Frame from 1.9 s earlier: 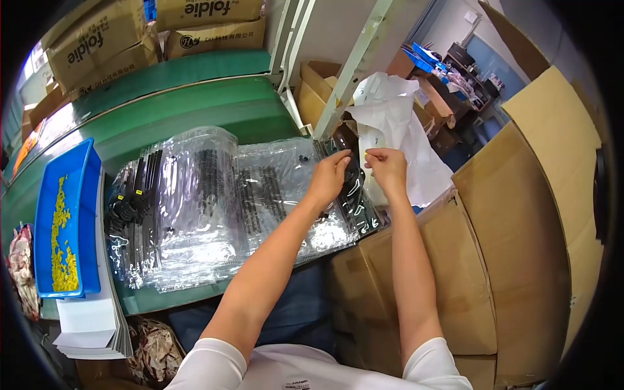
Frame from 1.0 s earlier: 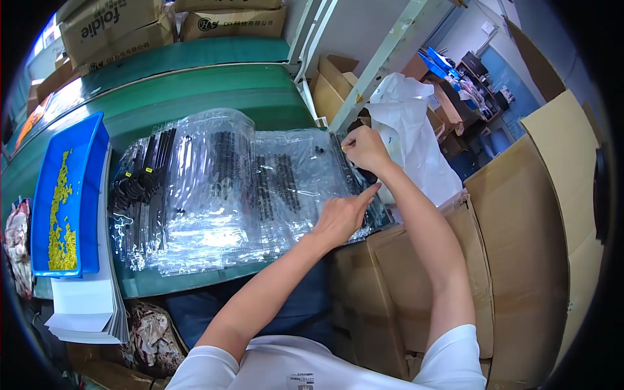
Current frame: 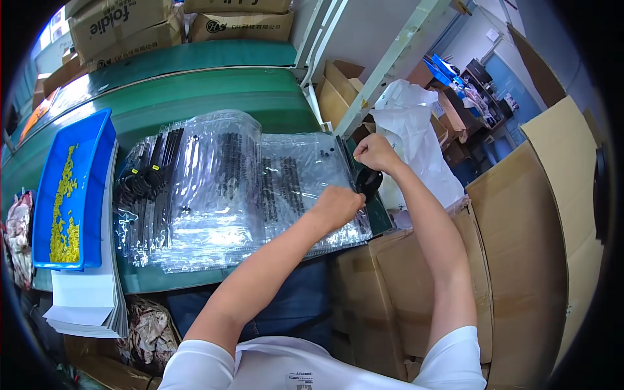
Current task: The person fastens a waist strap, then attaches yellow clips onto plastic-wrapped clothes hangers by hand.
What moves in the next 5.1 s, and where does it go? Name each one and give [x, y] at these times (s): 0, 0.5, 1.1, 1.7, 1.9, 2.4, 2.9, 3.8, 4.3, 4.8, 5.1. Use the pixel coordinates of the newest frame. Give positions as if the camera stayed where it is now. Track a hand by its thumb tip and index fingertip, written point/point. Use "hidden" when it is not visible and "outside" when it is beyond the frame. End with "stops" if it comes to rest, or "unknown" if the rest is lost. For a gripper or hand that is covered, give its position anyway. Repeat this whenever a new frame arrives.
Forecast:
clear plastic bag with black hanger: [312, 187] [312, 186] [316, 187] [330, 181] [313, 179] [317, 173] [313, 177] [214, 185] stops
handful of yellow clips: hidden hidden hidden hidden hidden hidden hidden [295, 265] [313, 257] [313, 249] [321, 237]
small yellow clip: hidden hidden hidden hidden hidden hidden hidden hidden hidden [322, 235] [358, 219]
left hand: [361, 203]/[353, 200] [347, 205]/[337, 206] [343, 207]/[333, 208] [344, 213]/[340, 211] [344, 207]/[339, 203] [342, 208]/[340, 204] [322, 218]/[322, 208] [287, 233]/[313, 237] [314, 222]/[336, 223] [314, 221]/[334, 224] [329, 213]/[343, 217]
right hand: [362, 158]/[360, 156] [365, 167]/[363, 168] [362, 171]/[361, 173] [366, 174]/[367, 168] [369, 163]/[367, 160] [376, 168]/[373, 165] [325, 122]/[324, 121] [300, 205]/[294, 204] [324, 247]/[321, 243] [329, 238]/[326, 232] [363, 221]/[359, 214]

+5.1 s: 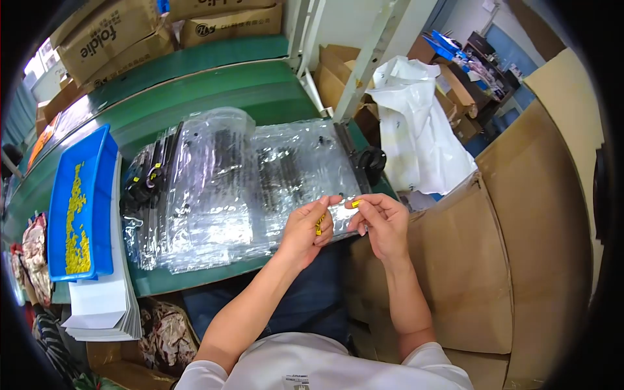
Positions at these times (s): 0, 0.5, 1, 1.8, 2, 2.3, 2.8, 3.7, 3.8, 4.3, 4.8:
clear plastic bag with black hanger: [304, 171] [304, 171] [303, 174] [306, 174] [305, 174] [304, 176] [308, 177] [217, 189] [214, 192] [218, 181] [218, 181]
handful of yellow clips: [320, 225] hidden hidden hidden hidden hidden hidden hidden [295, 274] [315, 231] [337, 216]
small yellow clip: [356, 204] [383, 137] hidden hidden hidden hidden hidden [164, 163] stops
left hand: [326, 200]/[341, 203] [360, 163]/[356, 151] [355, 163]/[350, 155] [353, 164]/[347, 157] [353, 163]/[347, 156] [353, 163]/[348, 158] [349, 164]/[347, 157] [303, 260]/[315, 256] [295, 251]/[310, 248] [310, 197]/[328, 192] [339, 188]/[353, 190]
right hand: [362, 206]/[356, 198] [386, 136]/[384, 135] [360, 138]/[362, 140] [357, 143]/[359, 147] [357, 150]/[359, 154] [359, 156]/[361, 158] [364, 155]/[367, 150] [135, 156]/[154, 160] [141, 158]/[157, 165] [326, 220]/[321, 219] [354, 206]/[348, 199]

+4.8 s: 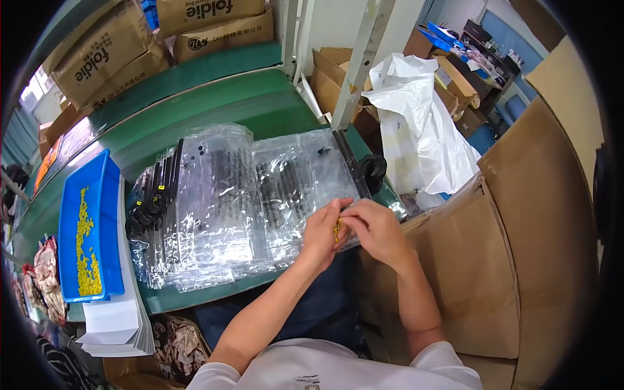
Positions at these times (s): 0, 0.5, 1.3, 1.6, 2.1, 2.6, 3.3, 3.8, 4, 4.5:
clear plastic bag with black hanger: [302, 180] [302, 180] [305, 189] [306, 190] [306, 187] [309, 186] [215, 206] [222, 201] stops
handful of yellow clips: [336, 230] hidden hidden hidden hidden hidden hidden [303, 271] [319, 258] [333, 229]
small yellow clip: hidden [368, 147] hidden hidden hidden hidden [155, 192] [163, 189] stops
left hand: [337, 203]/[351, 202] [363, 174]/[357, 162] [354, 175]/[347, 166] [354, 174]/[347, 166] [354, 175]/[347, 168] [356, 175]/[351, 169] [313, 298]/[323, 297] [291, 238]/[319, 241] [304, 217]/[330, 217] [328, 196]/[350, 200]
right hand: [352, 220]/[346, 214] [374, 149]/[371, 149] [361, 148]/[364, 151] [359, 155]/[360, 160] [356, 162]/[357, 158] [362, 163]/[362, 159] [144, 156]/[158, 162] [301, 237]/[302, 233] [325, 246]/[323, 240] [360, 209]/[356, 209]

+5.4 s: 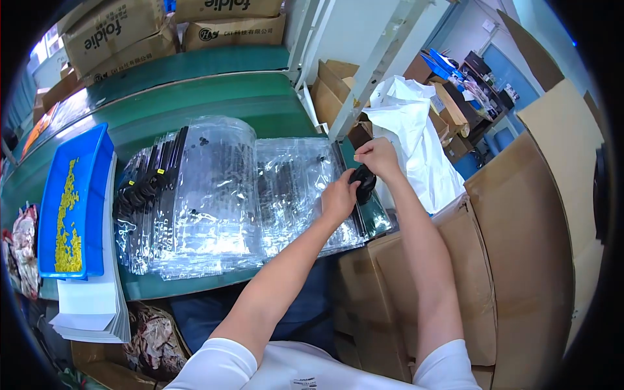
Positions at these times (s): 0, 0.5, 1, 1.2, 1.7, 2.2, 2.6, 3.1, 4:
clear plastic bag with black hanger: [302, 190] [303, 191] [302, 191] [303, 191] [309, 186] [276, 175] [219, 203] [221, 192] [221, 192]
handful of yellow clips: hidden hidden hidden hidden hidden hidden [281, 311] [310, 267] [322, 260]
small yellow clip: hidden hidden [358, 169] [358, 168] [361, 169] [264, 166] [164, 167] stops
left hand: [354, 184]/[351, 174] [353, 184]/[349, 174] [354, 187]/[350, 176] [353, 186]/[350, 175] [355, 188]/[350, 175] [300, 274]/[311, 280] [284, 280]/[301, 293] [303, 234]/[327, 245] [319, 235]/[339, 244]
right hand: [362, 156]/[360, 155] [360, 164]/[357, 165] [363, 172]/[359, 171] [364, 172]/[362, 167] [363, 173]/[361, 169] [279, 113]/[281, 121] [157, 150]/[165, 150] [321, 271]/[315, 260] [334, 268]/[330, 259]

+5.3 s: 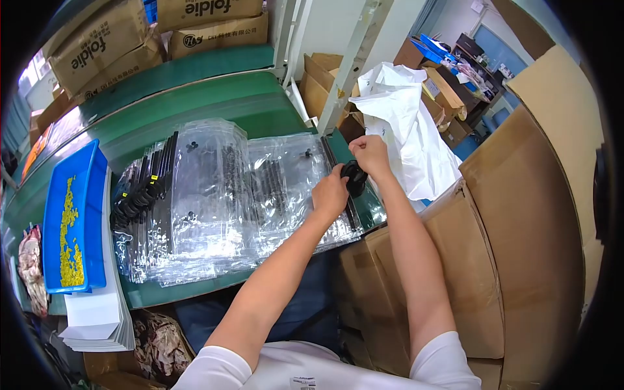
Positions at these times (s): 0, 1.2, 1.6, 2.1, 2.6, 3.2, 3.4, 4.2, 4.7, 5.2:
clear plastic bag with black hanger: [294, 187] [295, 187] [296, 189] [299, 188] [303, 183] [218, 201] [218, 194] stops
clear plastic bag with black hanger: hidden hidden hidden hidden hidden [296, 202] [296, 202] [296, 202] [296, 202] [296, 187]
handful of yellow clips: hidden hidden hidden hidden hidden hidden [295, 292] [310, 264] [329, 236] hidden
small yellow clip: hidden hidden hidden [348, 167] [348, 161] [162, 177] stops
left hand: [343, 180]/[339, 170] [341, 181]/[336, 170] [341, 181]/[335, 171] [341, 183]/[336, 173] [330, 190]/[327, 183] [305, 286]/[317, 295] [294, 266]/[310, 281] [302, 230]/[324, 247] [330, 209]/[339, 225] [349, 178]/[342, 168]
right hand: [357, 148]/[354, 149] [349, 159]/[348, 160] [349, 164]/[348, 166] [351, 168]/[347, 166] [350, 165]/[345, 164] [141, 157]/[150, 161] [209, 183]/[208, 176] [317, 260]/[312, 253] [343, 232]/[344, 226] [362, 152]/[361, 151]

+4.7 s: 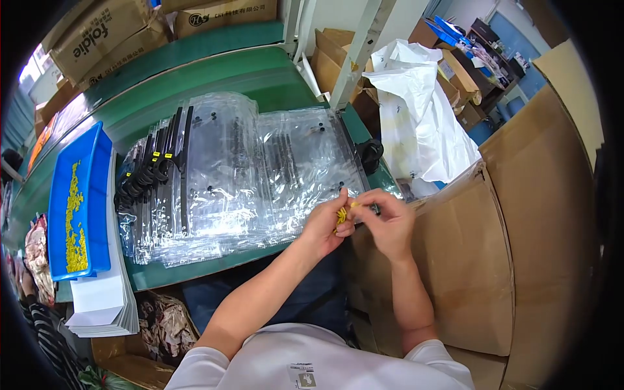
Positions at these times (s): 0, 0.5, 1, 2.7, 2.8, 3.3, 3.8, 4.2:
small yellow clip: [354, 206] hidden hidden hidden hidden [358, 141] [358, 144] [357, 132]
left hand: [342, 186]/[352, 204] [363, 154]/[356, 144] [357, 157]/[351, 145] [356, 158]/[352, 145] [357, 158]/[352, 146] [357, 158]/[352, 145] [357, 159]/[352, 146] [336, 168]/[334, 156]
right hand: [356, 210]/[357, 204] [377, 128]/[376, 127] [361, 132]/[359, 136] [363, 137]/[361, 142] [364, 139]/[361, 143] [367, 142]/[365, 138] [369, 144]/[370, 141] [364, 134]/[361, 137]

